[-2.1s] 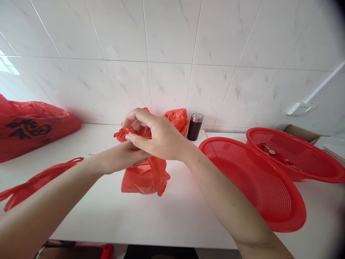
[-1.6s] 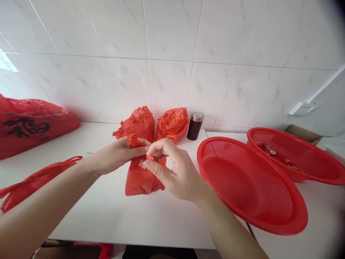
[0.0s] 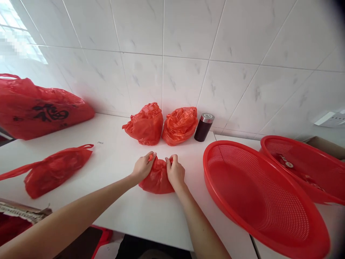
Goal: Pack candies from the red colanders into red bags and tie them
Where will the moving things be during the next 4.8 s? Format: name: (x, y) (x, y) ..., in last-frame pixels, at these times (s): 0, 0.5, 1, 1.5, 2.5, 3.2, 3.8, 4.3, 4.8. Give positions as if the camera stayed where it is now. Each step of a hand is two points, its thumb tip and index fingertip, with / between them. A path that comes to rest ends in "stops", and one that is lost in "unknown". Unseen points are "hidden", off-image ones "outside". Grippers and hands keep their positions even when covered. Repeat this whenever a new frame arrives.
red plastic bag: (157, 178) (160, 170) (160, 169) (160, 167) (116, 172) (77, 169) stops
red plastic bag: hidden hidden hidden hidden hidden hidden hidden (178, 112) (167, 154)
left hand: (155, 154)/(155, 162) (155, 158)/(153, 154) unknown
right hand: (167, 158)/(169, 160) (174, 157)/(174, 158) (164, 160)/(170, 160) (181, 157)/(178, 156) (177, 155)/(178, 155) (171, 158)/(172, 158) (171, 160)/(170, 158) (179, 151)/(179, 150) (196, 148)/(193, 151)

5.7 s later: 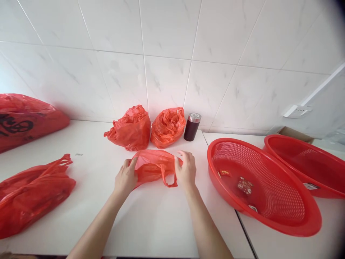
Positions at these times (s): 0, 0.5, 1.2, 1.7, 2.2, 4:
red plastic bag: (154, 167) (158, 172) (164, 192) (179, 194) (169, 215) (175, 197)
red and gold wrapped candy: (224, 173) (224, 173) (224, 173) (224, 173) hidden (184, 194)
red and white patterned candy packet: (245, 186) (245, 186) (245, 186) (245, 186) (245, 186) (233, 187)
left hand: (131, 171)/(138, 157) (125, 171)/(133, 151) (134, 186)/(149, 173) (144, 189)/(147, 189) (139, 189)/(139, 184) (148, 193)/(146, 192)
right hand: (172, 161)/(172, 156) (176, 187)/(167, 167) (180, 207)/(173, 177) (211, 167)/(209, 152) unknown

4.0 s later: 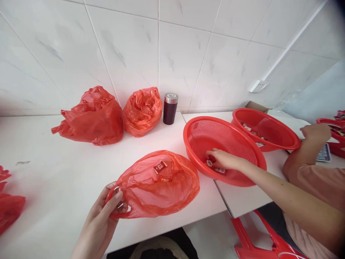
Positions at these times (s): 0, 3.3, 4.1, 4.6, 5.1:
red plastic bag: (157, 185) (125, 172) (111, 188) (139, 178) (135, 166)
left hand: (124, 190)/(123, 189) (65, 143)/(61, 90) (105, 127)/(106, 133) (116, 149)/(131, 143) (100, 164)/(109, 165)
right hand: (212, 158)/(212, 158) (170, 124)/(171, 120) (130, 167)/(138, 151) (135, 142)/(127, 139) (178, 143)/(183, 147)

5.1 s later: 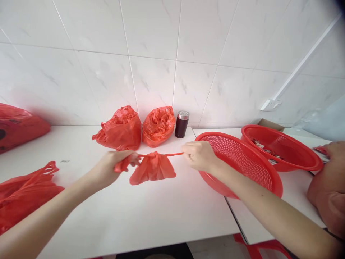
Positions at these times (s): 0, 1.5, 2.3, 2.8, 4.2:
red plastic bag: (153, 168) (160, 169) (160, 170) (159, 171) (126, 177)
left hand: (128, 163)/(134, 165) (151, 160)/(148, 158) (151, 161)/(148, 158) (151, 160)/(148, 158) (125, 167)/(122, 170)
right hand: (189, 153)/(193, 157) (171, 164)/(173, 165) (171, 166)/(171, 165) (170, 167)/(170, 168) (182, 154)/(182, 160)

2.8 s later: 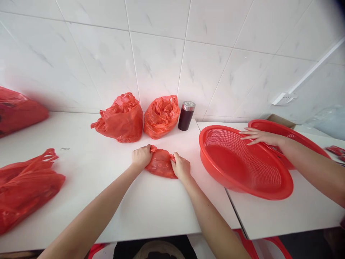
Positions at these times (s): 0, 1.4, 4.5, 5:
red plastic bag: (161, 163) (127, 170) (51, 193) (51, 193)
red plastic bag: hidden hidden (164, 119) (195, 130)
crumpled red plastic bag: hidden hidden (168, 154) (160, 145)
left hand: (153, 152)/(150, 149) (126, 159)/(123, 162) (169, 151)/(168, 147) (158, 163)/(162, 148)
right hand: (172, 160)/(172, 161) (187, 149)/(186, 154) (161, 121)/(162, 118) (199, 130)/(204, 121)

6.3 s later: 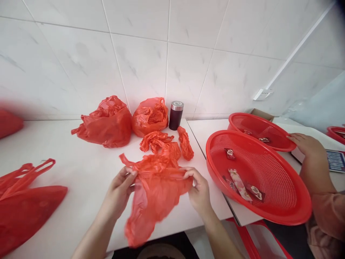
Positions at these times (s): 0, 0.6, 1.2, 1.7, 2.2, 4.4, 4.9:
red plastic bag: (156, 193) (163, 197) (141, 202) (159, 187) (160, 200) (165, 195) (163, 195)
red plastic colander: (257, 176) (257, 176) (257, 176) (253, 170) (225, 158) stops
long pink candy packet: (240, 185) (240, 185) (240, 185) (240, 185) (210, 165) (169, 192) (169, 192)
left hand: (140, 172)/(136, 176) (140, 190)/(142, 192) unknown
right hand: (184, 182)/(182, 182) (187, 177)/(185, 176) (163, 207)/(155, 199) (231, 198)/(226, 182) (208, 174)/(200, 149) (195, 157)/(190, 151) (219, 157)/(215, 149)

